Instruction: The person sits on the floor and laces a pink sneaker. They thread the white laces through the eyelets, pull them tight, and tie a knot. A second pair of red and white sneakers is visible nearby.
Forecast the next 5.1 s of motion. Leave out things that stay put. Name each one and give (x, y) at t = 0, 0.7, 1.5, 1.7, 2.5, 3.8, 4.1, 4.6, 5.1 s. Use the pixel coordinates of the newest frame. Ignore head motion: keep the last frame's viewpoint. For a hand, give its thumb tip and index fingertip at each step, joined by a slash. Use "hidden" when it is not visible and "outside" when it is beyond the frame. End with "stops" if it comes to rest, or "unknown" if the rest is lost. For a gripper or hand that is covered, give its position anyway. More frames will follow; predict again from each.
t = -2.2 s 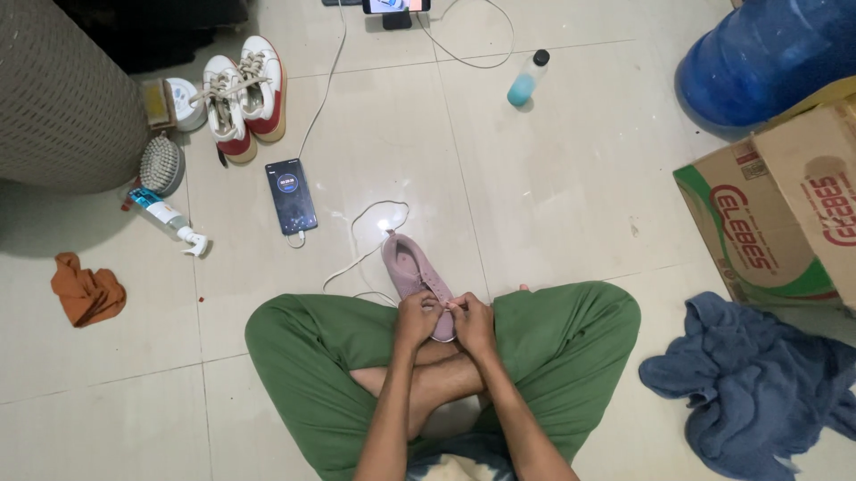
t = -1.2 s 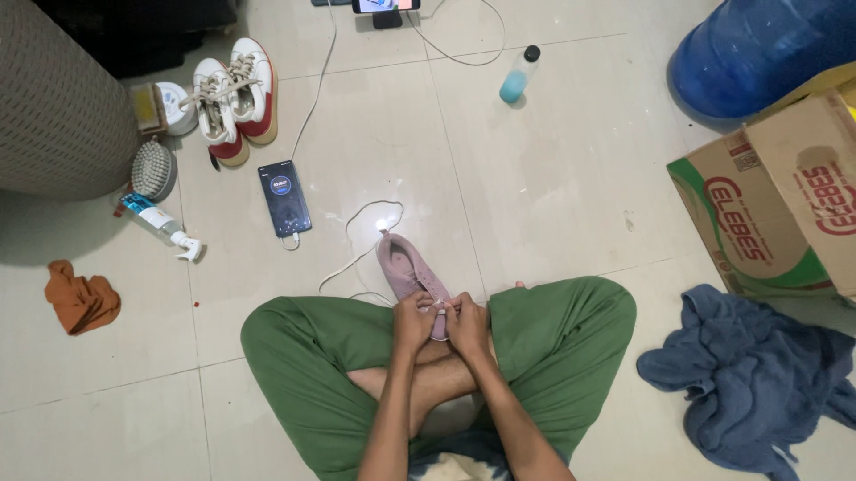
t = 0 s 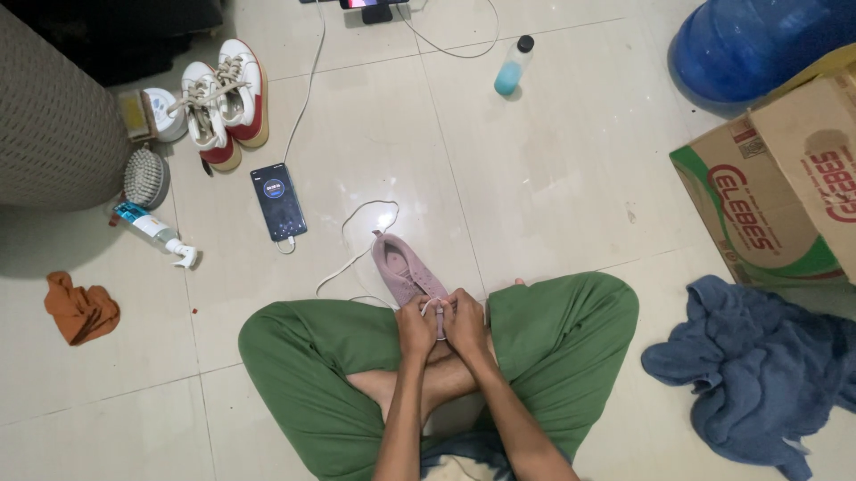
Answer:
white shoelace: (436, 307) (437, 307) (436, 306) (435, 308) (440, 306) (434, 303) (442, 299) (449, 293) (457, 298)
left hand: (434, 298)/(435, 297) (429, 301)/(436, 299) (432, 305)/(435, 300) (435, 305)/(437, 300) (424, 298)/(424, 302) (422, 304)/(427, 293) (429, 305)/(434, 281) (440, 296)/(445, 275) (434, 293)/(445, 281)
right hand: (444, 302)/(448, 304) (445, 300)/(446, 300) (445, 298)/(442, 295) (444, 298)/(440, 295) (452, 303)/(452, 312) (425, 305)/(445, 279) (436, 300)/(437, 278) (449, 288)/(441, 266) (455, 285)/(448, 274)

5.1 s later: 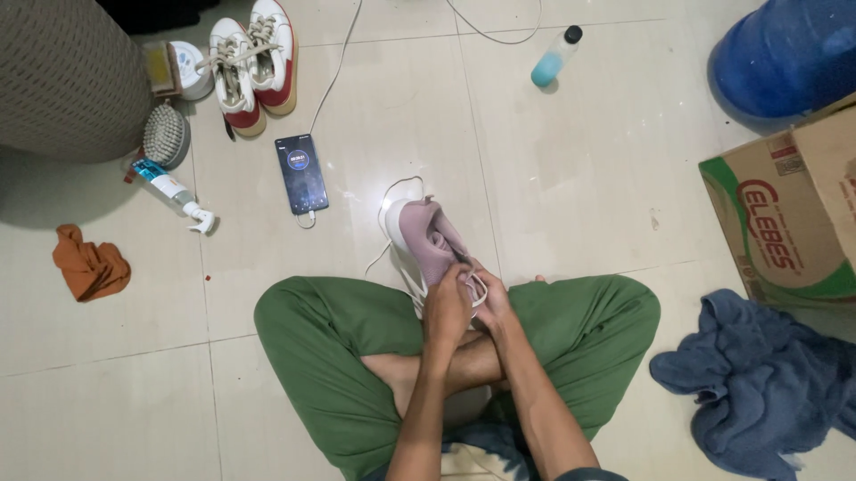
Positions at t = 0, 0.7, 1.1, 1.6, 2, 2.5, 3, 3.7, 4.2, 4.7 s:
pink sneaker: (433, 257) (419, 271) (416, 274) (412, 272) stops
white shoelace: (476, 289) (455, 294) (459, 289) (453, 285) (449, 292) (447, 291) (445, 299) stops
left hand: (460, 281)/(472, 270) (436, 283)/(438, 276) (433, 281)/(434, 280) (432, 282)/(431, 276) (445, 281)/(435, 273) (439, 284)/(434, 277) stops
right hand: (471, 275)/(464, 263) (450, 276)/(446, 259) (463, 291)/(467, 278) (460, 286)/(459, 276) (456, 278)/(461, 273) (461, 277)/(455, 270) (456, 278)/(452, 273) (450, 279)/(449, 279) stops

